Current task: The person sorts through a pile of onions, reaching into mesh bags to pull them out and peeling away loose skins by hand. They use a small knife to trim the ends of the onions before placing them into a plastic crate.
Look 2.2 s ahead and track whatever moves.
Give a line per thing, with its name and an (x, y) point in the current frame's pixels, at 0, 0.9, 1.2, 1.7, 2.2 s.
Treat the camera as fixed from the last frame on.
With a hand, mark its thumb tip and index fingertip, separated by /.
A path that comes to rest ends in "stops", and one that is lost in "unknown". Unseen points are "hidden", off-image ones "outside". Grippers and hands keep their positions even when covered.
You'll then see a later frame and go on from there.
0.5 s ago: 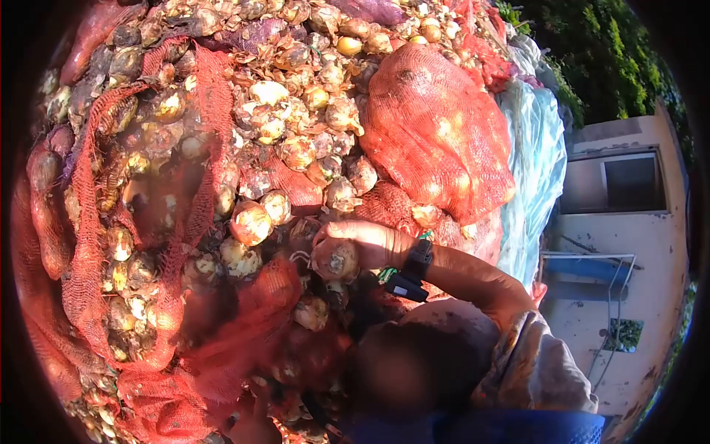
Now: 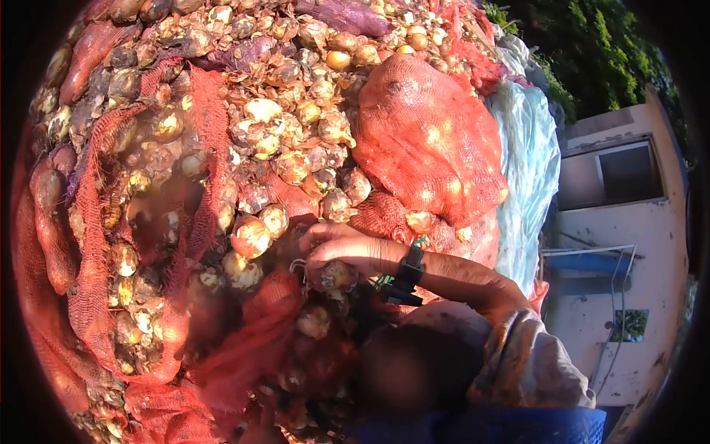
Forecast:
reddish-brown onion: (293, 168) (280, 194) (284, 189) (133, 424) hidden
left hand: (272, 425)/(260, 395) (269, 431)/(259, 410) (246, 443)/(230, 433) outside outside
right hand: (314, 260)/(308, 257) (293, 216)/(276, 170) (275, 186)/(270, 164) (148, 433)/(124, 399) unknown

